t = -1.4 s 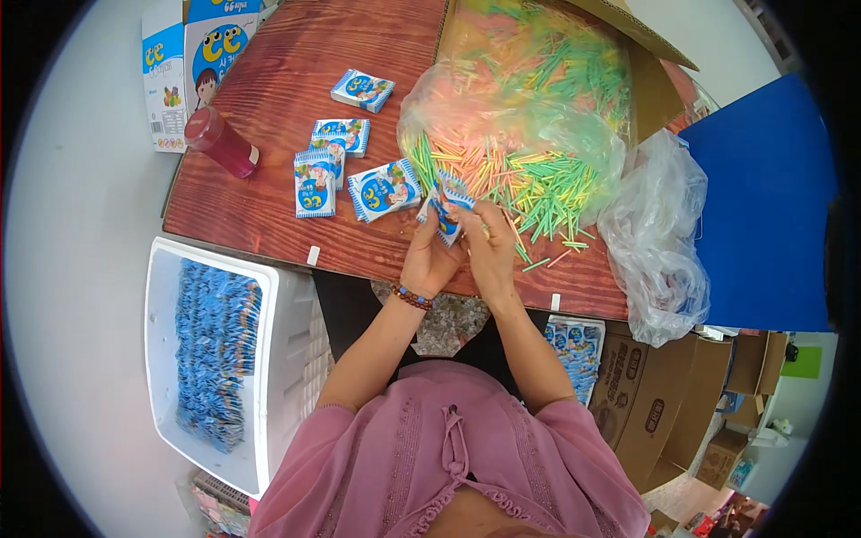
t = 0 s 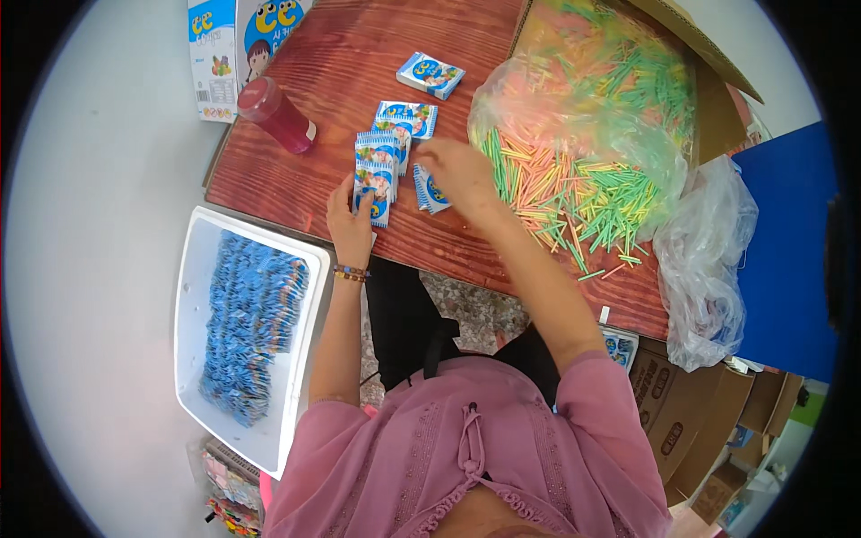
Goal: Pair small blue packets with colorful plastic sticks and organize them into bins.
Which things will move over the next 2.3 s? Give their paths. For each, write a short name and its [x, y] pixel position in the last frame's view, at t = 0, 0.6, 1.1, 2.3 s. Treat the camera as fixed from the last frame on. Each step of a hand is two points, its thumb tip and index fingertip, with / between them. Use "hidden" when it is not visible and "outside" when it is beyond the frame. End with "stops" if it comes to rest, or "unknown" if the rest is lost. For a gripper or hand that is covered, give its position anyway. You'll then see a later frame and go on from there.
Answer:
small blue printed packet: [436, 187] [453, 172] [484, 215] [493, 239]
left hand: [369, 195]/[352, 177] [364, 191]/[345, 175] [470, 203]/[472, 194] [467, 225]/[475, 227]
right hand: [421, 163]/[427, 155] [467, 157]/[470, 151] [499, 208]/[498, 209] [516, 255]/[514, 243]

